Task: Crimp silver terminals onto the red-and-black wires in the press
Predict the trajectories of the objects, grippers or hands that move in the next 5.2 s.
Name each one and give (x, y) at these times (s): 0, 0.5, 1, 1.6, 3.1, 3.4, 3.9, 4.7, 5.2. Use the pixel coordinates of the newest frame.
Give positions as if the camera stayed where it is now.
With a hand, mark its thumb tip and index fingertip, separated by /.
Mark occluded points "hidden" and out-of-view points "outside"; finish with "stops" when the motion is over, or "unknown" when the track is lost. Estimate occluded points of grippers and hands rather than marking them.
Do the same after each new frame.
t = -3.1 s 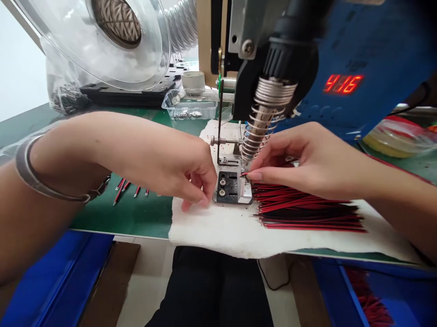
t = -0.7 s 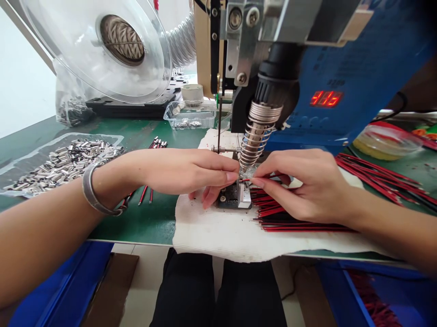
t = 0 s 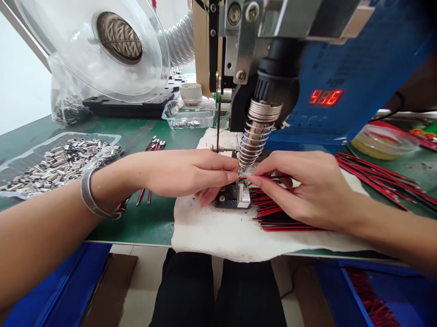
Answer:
left hand: (240, 179)/(213, 200) (239, 180)/(215, 196) (237, 177)/(215, 195) (236, 176)/(214, 196) (238, 177)/(223, 198) (237, 176)/(219, 197) (238, 178)/(219, 199) (237, 177)/(213, 199) (236, 174)/(213, 197)

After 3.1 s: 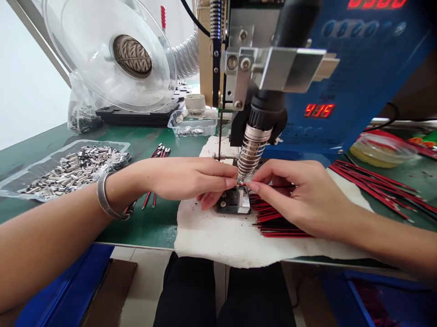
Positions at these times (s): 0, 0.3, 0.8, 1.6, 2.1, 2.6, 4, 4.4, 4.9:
left hand: (239, 183)/(225, 203) (238, 183)/(221, 202) (239, 185)/(221, 204) (238, 183)/(216, 204) (237, 181)/(215, 202) (237, 189)/(215, 209) (226, 160)/(199, 167) stops

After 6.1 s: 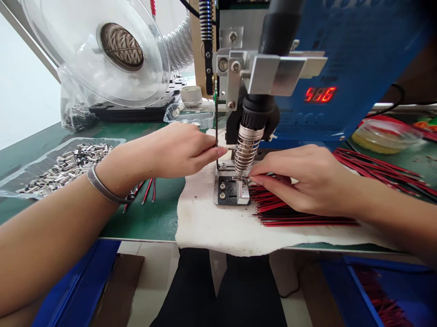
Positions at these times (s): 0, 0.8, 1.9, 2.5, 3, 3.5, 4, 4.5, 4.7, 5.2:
red-and-black wire: (272, 175) (298, 196) (251, 210) (144, 174) (137, 175) stops
small silver terminal: (237, 179) (251, 188) (211, 122) (147, 144) (153, 141) (153, 141) (153, 141) hidden hidden hidden
left hand: (223, 151)/(197, 159) (206, 166)/(192, 180) (262, 228)/(272, 246) (143, 180)/(127, 199) (126, 156)/(103, 177) (120, 204)/(105, 219) (122, 180)/(113, 192) (152, 145)/(136, 159) (150, 147)/(139, 156) (140, 144)/(132, 149)
right hand: (256, 179)/(252, 183) (274, 194)/(284, 206) (299, 225)/(332, 229) (278, 222)/(297, 210) (287, 218)/(310, 216) (282, 226)/(312, 218) (280, 226)/(308, 217) (278, 226)/(306, 217) (282, 223)/(312, 214) (277, 187)/(287, 192)

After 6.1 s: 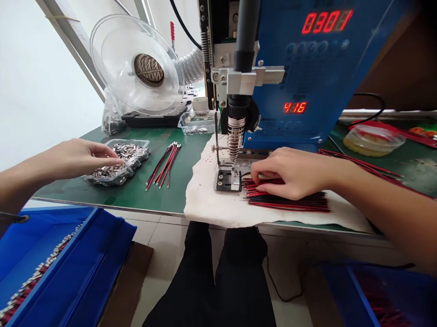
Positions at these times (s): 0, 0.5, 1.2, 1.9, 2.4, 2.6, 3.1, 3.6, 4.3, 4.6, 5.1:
red-and-black wire: hidden hidden (259, 169) (252, 168) stops
small silver terminal: hidden hidden (214, 171) (231, 168) stops
left hand: (122, 158)/(114, 166) (197, 166)/(197, 172) (212, 175)/(207, 178) (228, 170)/(220, 182) (227, 168)/(218, 180) (228, 167)/(217, 179) (228, 169)/(216, 179) stops
right hand: (260, 186)/(263, 187) (260, 183)/(263, 189) (250, 171)/(251, 176) (244, 169)/(244, 173) (242, 169)/(243, 173) stops

